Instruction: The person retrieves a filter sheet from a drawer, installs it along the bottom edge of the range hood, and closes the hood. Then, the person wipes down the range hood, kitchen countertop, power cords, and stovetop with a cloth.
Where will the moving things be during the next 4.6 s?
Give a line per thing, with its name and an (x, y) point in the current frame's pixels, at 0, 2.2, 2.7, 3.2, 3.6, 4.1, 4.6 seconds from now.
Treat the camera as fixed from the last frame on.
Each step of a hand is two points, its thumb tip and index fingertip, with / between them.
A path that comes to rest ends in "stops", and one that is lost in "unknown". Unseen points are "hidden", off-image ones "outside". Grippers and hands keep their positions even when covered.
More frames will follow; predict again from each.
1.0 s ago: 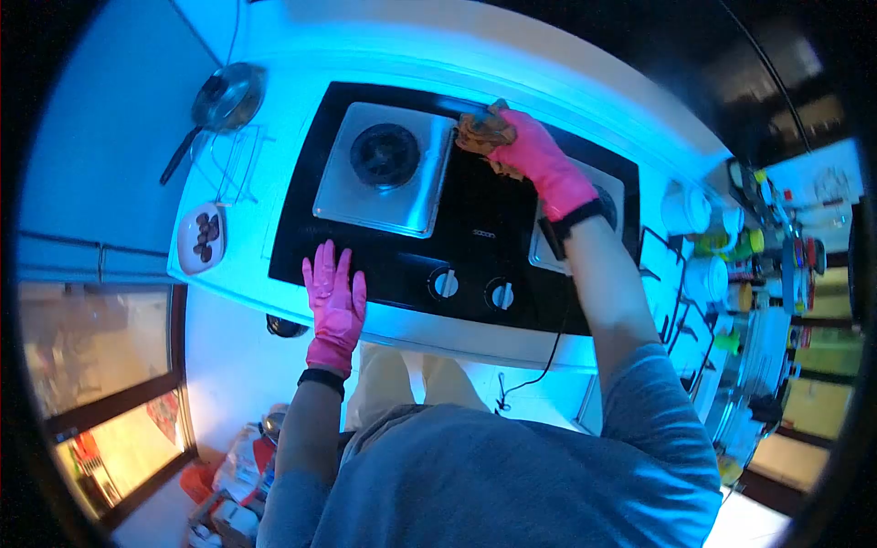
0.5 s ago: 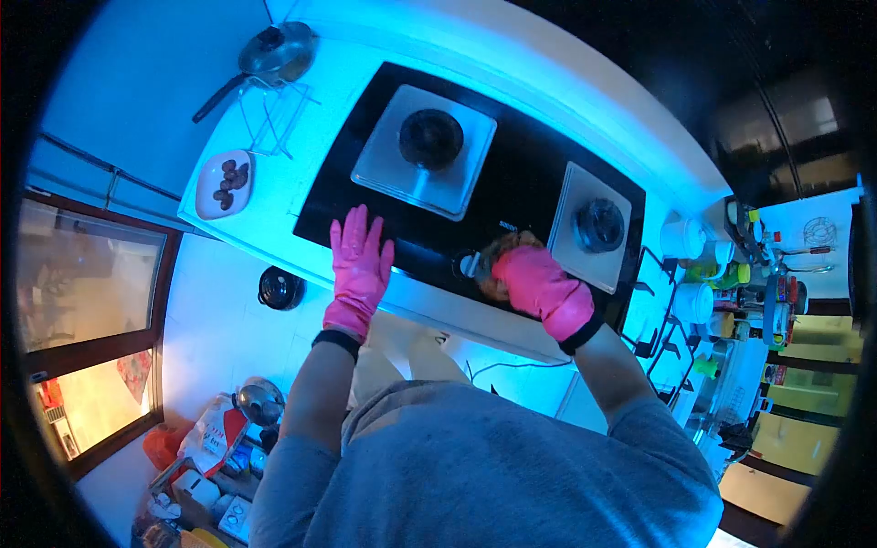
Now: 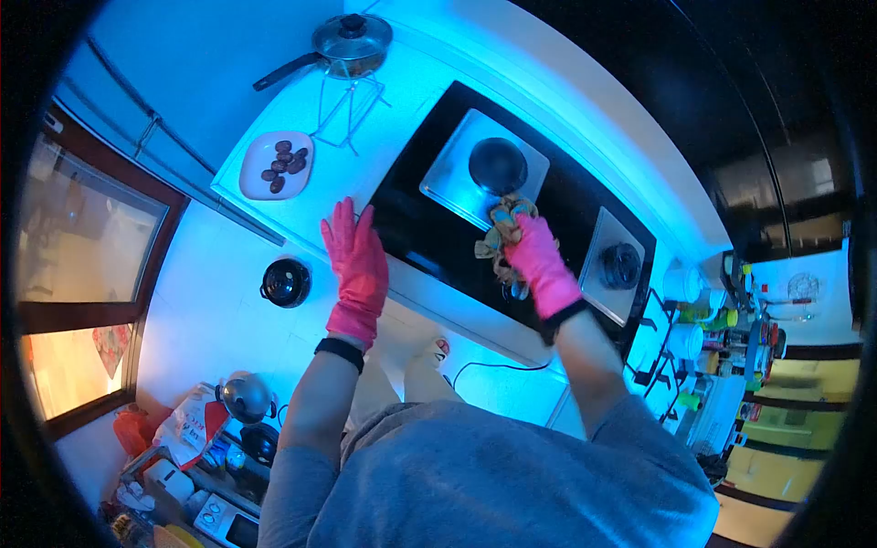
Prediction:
brown cleaning cloth: (503, 236) (613, 286) (602, 371) (635, 258) (627, 307) (578, 277) (643, 433)
left hand: (372, 228)/(370, 203) (481, 294)/(493, 271) (502, 303)/(516, 283) (498, 299)/(510, 279) (500, 300)/(515, 283) (502, 304)/(517, 286) (573, 385)/(590, 369)
right hand: (504, 234)/(504, 227) (616, 300)/(623, 283) (601, 373)/(605, 363) (646, 247)/(644, 244) (620, 310)/(633, 300) (583, 285)/(587, 267) (653, 425)/(657, 417)

